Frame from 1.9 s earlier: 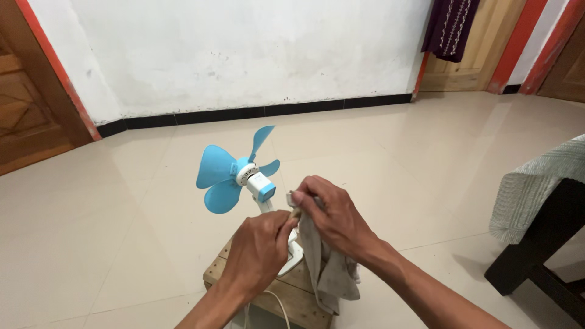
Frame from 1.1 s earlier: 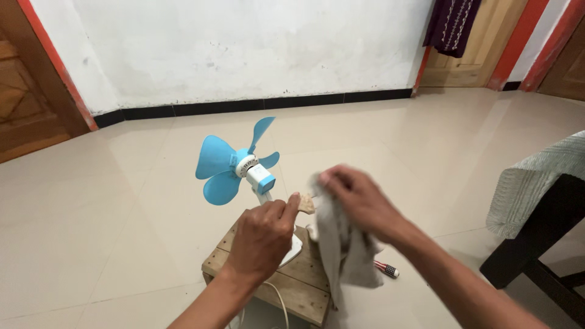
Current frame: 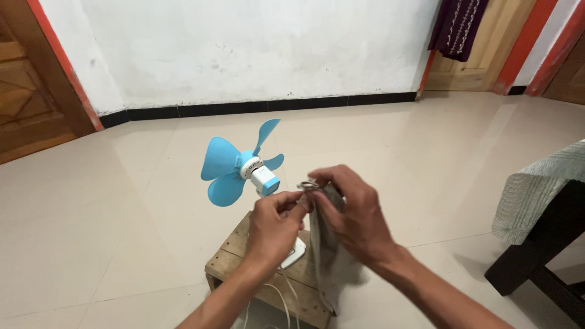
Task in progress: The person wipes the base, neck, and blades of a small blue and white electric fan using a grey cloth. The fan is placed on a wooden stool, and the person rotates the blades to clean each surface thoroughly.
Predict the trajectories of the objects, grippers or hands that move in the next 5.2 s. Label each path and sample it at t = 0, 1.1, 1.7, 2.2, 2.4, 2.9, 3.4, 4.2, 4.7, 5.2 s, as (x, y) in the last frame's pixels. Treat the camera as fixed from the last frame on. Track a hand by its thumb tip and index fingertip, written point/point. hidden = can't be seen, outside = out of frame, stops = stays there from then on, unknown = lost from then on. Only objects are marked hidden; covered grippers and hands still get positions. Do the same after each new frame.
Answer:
grey cloth: (331, 256) (350, 234) (330, 245) (329, 244) (347, 232) (329, 246) (337, 253) (325, 248) (324, 255) (322, 259)
beige power plug with cord: (305, 196) (315, 194) (302, 182) (291, 185) (284, 179) (285, 184) (301, 193) (298, 192) (301, 197) (297, 201)
left hand: (308, 200)/(307, 198) (309, 205)/(307, 201) (296, 190)/(296, 189) (282, 191)/(285, 189) (275, 187)/(285, 187) (280, 189)/(294, 210) (291, 196)/(304, 220) (289, 198)/(303, 218) (295, 206)/(296, 225) (292, 207)/(292, 225)
right hand: (314, 191)/(313, 179) (341, 157)/(342, 154) (311, 174)/(309, 166) (303, 170)/(302, 165) (337, 160)/(336, 155) (303, 186)/(299, 178) (323, 192)/(326, 176) (320, 194)/(317, 189) (307, 202)/(300, 191) (304, 204)/(290, 195)

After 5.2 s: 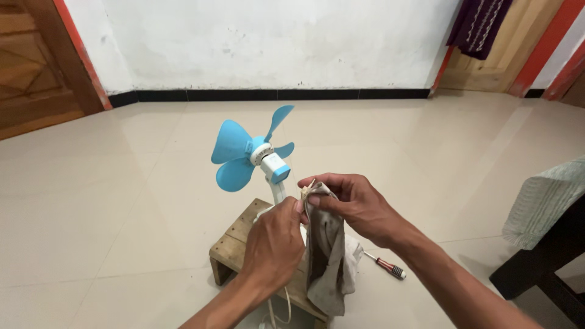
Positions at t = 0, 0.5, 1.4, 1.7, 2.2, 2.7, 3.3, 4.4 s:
blue and white electric fan: (269, 163) (269, 163) (269, 163) (269, 163) (269, 163) (269, 163) (269, 175) (269, 172)
grey cloth: (328, 254) (320, 256) (321, 227) (311, 232) (348, 198) (325, 188) (292, 190) (301, 213)
beige power plug with cord: (305, 194) (290, 204) (270, 187) (275, 188) (278, 260) (287, 260) stops
left hand: (299, 200)/(298, 219) (289, 219)/(284, 225) (258, 199)/(261, 215) (262, 201)/(266, 216) (270, 264)/(268, 281) (240, 191)/(235, 190) (288, 136)/(263, 137) (271, 139)/(261, 139)
right hand: (312, 197)/(298, 188) (293, 202)/(296, 211) (305, 178)/(305, 182) (285, 180)/(285, 174) (377, 118)/(375, 116) (335, 144)/(328, 133) (278, 178)/(279, 164) (274, 257)/(268, 228)

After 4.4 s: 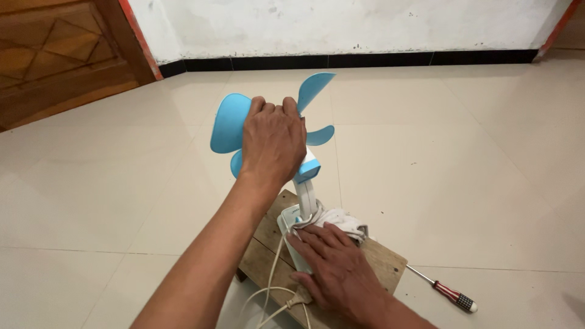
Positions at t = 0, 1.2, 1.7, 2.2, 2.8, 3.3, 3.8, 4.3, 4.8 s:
grey cloth: (336, 222) (327, 219) (324, 213) (340, 224) (340, 221) (343, 224) (345, 224) (325, 217) (319, 205)
right hand: (295, 275)/(292, 236) (330, 230)/(314, 194) (343, 231)/(325, 198) (328, 227)/(322, 208) (315, 251)/(302, 223) (319, 257)/(302, 223) (310, 251)/(294, 220) (322, 221)/(327, 209) (315, 189)/(317, 192)

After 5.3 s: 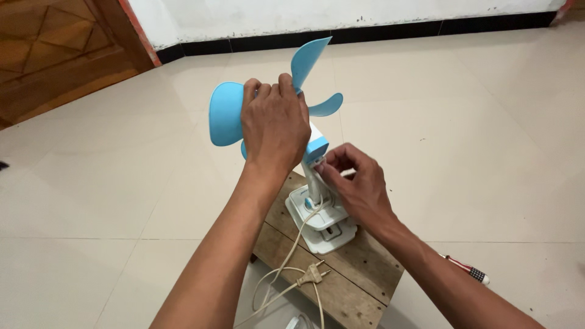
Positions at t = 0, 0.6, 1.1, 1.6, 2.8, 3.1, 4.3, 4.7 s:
blue and white electric fan: (309, 146) (307, 141) (304, 136) (292, 135) (289, 136) (288, 130) (288, 139) (304, 146)
grey cloth: (320, 183) (324, 179) (363, 182) (340, 175) (313, 184) (316, 181) (376, 175) (378, 186)
left hand: (301, 97)/(290, 91) (301, 86)/(292, 87) (290, 96)/(241, 106) (239, 108)/(245, 115) (265, 98)/(277, 95) (265, 104)/(271, 99) (274, 139)/(264, 127) (260, 162)/(261, 147)
right hand: (321, 168)/(323, 168) (320, 168)/(325, 170) (377, 119)/(380, 124) (319, 126)/(319, 125) (297, 131)/(304, 134) (296, 127)/(305, 130) (290, 127)/(294, 123) (370, 107)/(373, 113)

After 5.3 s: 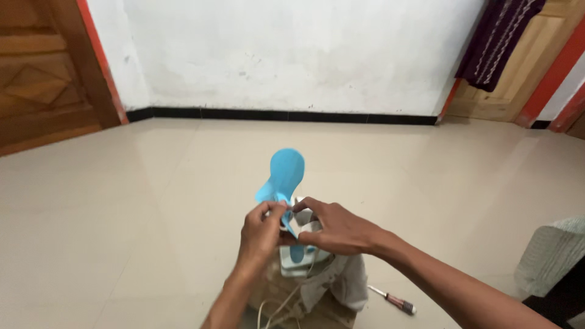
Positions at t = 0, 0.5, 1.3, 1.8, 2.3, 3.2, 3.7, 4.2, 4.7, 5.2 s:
blue and white electric fan: (290, 208) (281, 210) (301, 212) (285, 215) (277, 221) (268, 232) (265, 224) (284, 225) (319, 214) (307, 215)
grey cloth: (340, 279) (345, 291) (372, 255) (375, 250) (374, 267) (370, 292) (377, 284) stops
left hand: (284, 204)/(290, 210) (269, 197)/(250, 179) (312, 202)/(279, 203) (281, 185)/(262, 209) (266, 181)/(250, 214) (261, 199)/(256, 213) (252, 185)/(262, 197) (270, 180)/(267, 214) (304, 171)/(297, 206) (296, 176)/(291, 206)
right hand: (303, 241)/(298, 212) (314, 218)/(299, 209) (342, 197)/(336, 200) (365, 173)/(366, 185) (363, 210)/(359, 212) (294, 277)/(316, 269) outside/(305, 287) outside/(328, 305) (348, 226)/(352, 242) (299, 216)/(298, 222)

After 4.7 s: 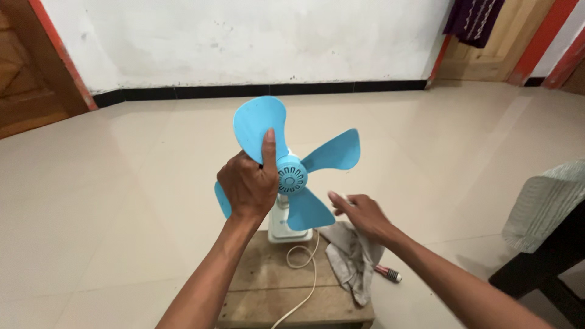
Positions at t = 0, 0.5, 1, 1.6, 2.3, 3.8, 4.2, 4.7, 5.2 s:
blue and white electric fan: (290, 183) (283, 184) (280, 185) (286, 186) (276, 176) (282, 174) stops
grey cloth: (352, 259) (352, 259) (352, 259) (352, 259) (293, 208) (351, 244) (356, 265) stops
left hand: (270, 134)/(267, 176) (264, 142)/(263, 176) (258, 143)/(261, 173) (265, 143)/(262, 178) (276, 146)/(261, 178) (274, 246)/(263, 233) (274, 246)/(268, 245) (306, 280)/(294, 264) (303, 263)/(301, 246)
right hand: (331, 196)/(337, 212) (281, 189)/(282, 195) (270, 179)/(272, 189) (278, 179)/(282, 192) (283, 193)/(289, 210) (348, 200)/(362, 199) (350, 193)/(351, 181) (360, 210)/(358, 196) (338, 169)/(329, 147)

